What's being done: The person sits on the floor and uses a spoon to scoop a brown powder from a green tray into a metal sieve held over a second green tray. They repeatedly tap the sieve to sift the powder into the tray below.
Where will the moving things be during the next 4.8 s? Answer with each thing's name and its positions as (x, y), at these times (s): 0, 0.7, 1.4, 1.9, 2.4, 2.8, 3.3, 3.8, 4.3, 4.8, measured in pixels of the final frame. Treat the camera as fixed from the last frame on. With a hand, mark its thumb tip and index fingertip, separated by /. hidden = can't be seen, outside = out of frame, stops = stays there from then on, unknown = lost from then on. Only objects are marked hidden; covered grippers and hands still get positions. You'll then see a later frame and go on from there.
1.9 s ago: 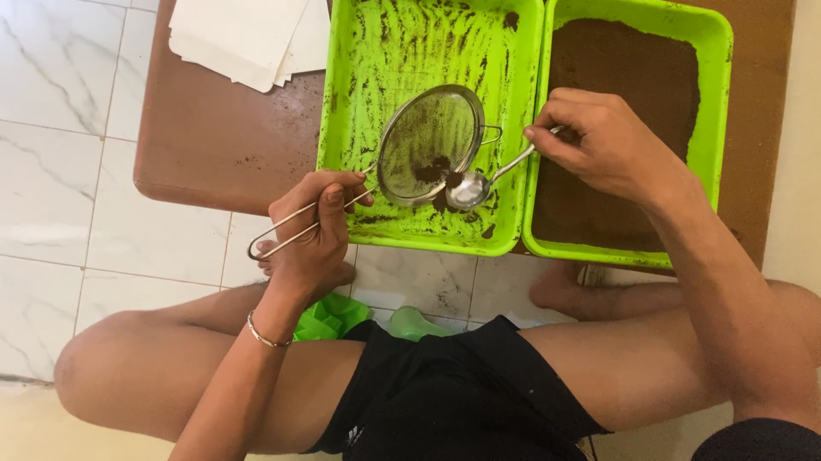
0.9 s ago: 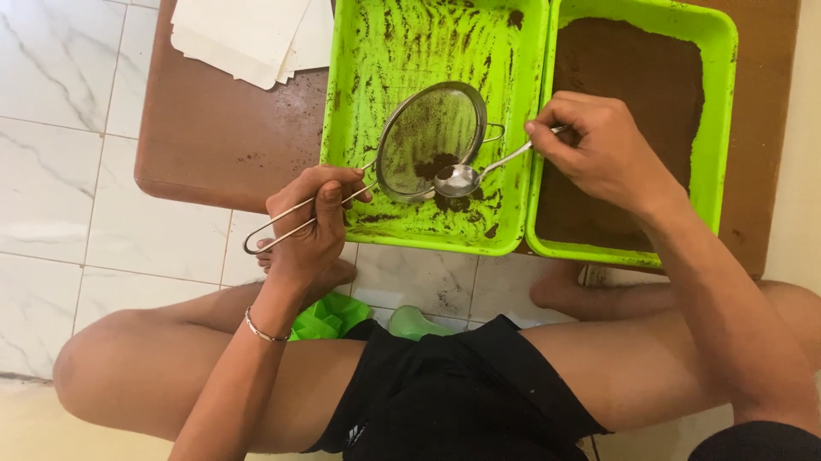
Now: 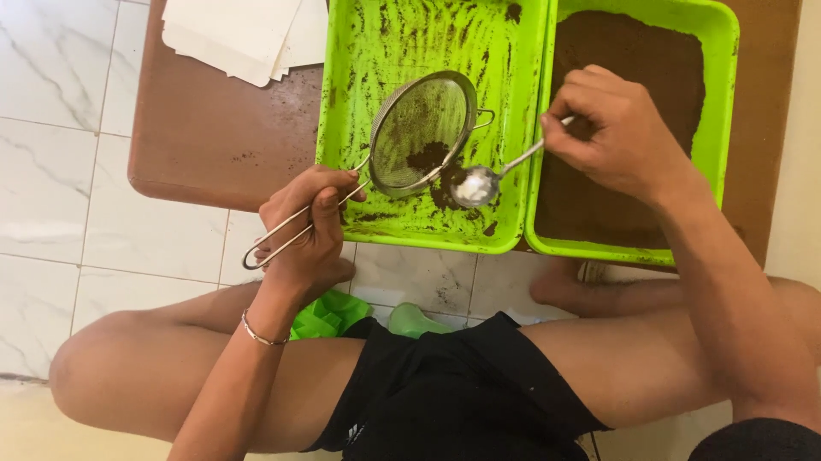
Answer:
metal mesh sieve with wire handle: (412, 142) (390, 134) (396, 139) (402, 139) (419, 148) (416, 143) (406, 138) (391, 130) (377, 128) (396, 145)
metal spoon: (502, 172) (491, 156) (515, 213) (484, 190) (485, 188) (484, 170) (517, 181) (500, 173) (480, 172) (489, 184)
left hand: (340, 182)/(354, 183) (327, 186)/(339, 181) (335, 191)/(345, 185) (308, 181)/(342, 172) (333, 188)/(366, 181) (324, 175)/(361, 171) (329, 178)/(347, 176) (318, 175)/(337, 173) (293, 186)/(332, 173) (323, 187)/(341, 187)
right hand: (550, 126)/(564, 128) (547, 164)/(552, 162) (569, 185)/(576, 186) (523, 160)/(531, 159) (528, 153)/(536, 158) (539, 131)/(548, 146) (560, 145)/(573, 141) (546, 166)/(560, 172) (530, 174)/(530, 175) (546, 189)/(548, 186)

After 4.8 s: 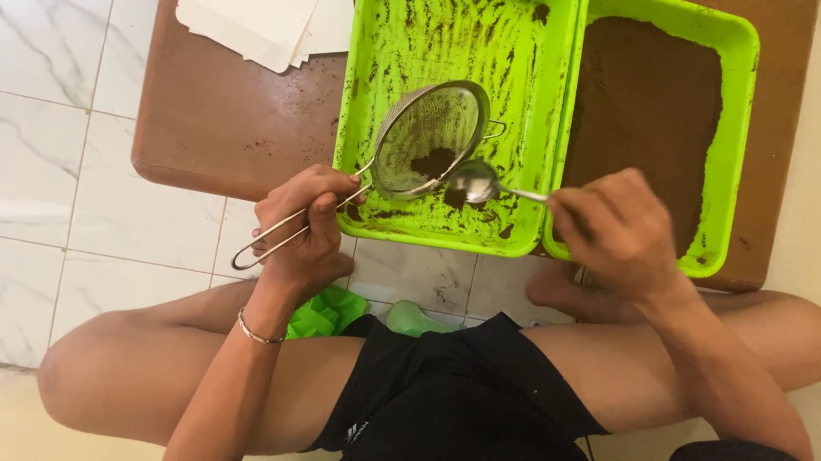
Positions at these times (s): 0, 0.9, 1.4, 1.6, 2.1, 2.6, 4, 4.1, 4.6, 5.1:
metal spoon: (502, 188) (521, 203) (494, 199) (491, 185) (480, 169) (537, 191) (485, 146) (500, 175) (486, 182) (514, 168)
left hand: (342, 187)/(358, 186) (367, 205)/(370, 201) (365, 211)/(371, 198) (365, 205)/(369, 196) (352, 195)/(363, 192) (360, 192)/(367, 190) (363, 197)/(372, 191) (365, 198)/(371, 193) (357, 200)/(367, 186) (346, 190)/(360, 183)
right hand: (558, 196)/(561, 194) (562, 171)/(579, 179) (530, 164)/(545, 159) (531, 153)/(538, 146) (532, 130)/(543, 132) (574, 155)/(589, 142) (538, 105)/(555, 123) (548, 127)/(566, 132) (532, 143)/(536, 143) (571, 126)/(576, 118)

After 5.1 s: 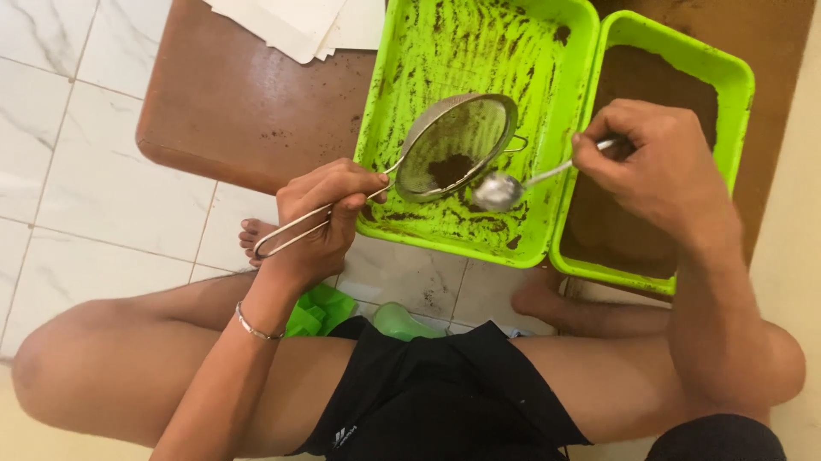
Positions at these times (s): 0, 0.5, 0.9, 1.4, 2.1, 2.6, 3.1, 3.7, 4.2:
metal mesh sieve with wire handle: (445, 152) (445, 155) (446, 155) (435, 150) (433, 143) (426, 140) (422, 142) (431, 147) (431, 147)
metal spoon: (523, 183) (512, 200) (499, 191) (533, 169) (501, 171) (487, 143) (487, 132) (512, 213) (499, 176)
left hand: (374, 191)/(384, 185) (380, 202)/(388, 196) (383, 201)/(389, 194) (366, 181)/(378, 177) (382, 206)/(387, 199) (377, 198)/(385, 190) (364, 190)/(375, 184) (364, 196)/(375, 189) (367, 197)/(376, 190)
right hand: (582, 149)/(587, 143) (554, 164)/(556, 159) (549, 151)/(552, 150) (590, 122)/(607, 133) (546, 129)/(559, 126) (541, 104)/(559, 111) (534, 153)/(546, 143) (552, 182)/(559, 181) (560, 140)/(565, 149)

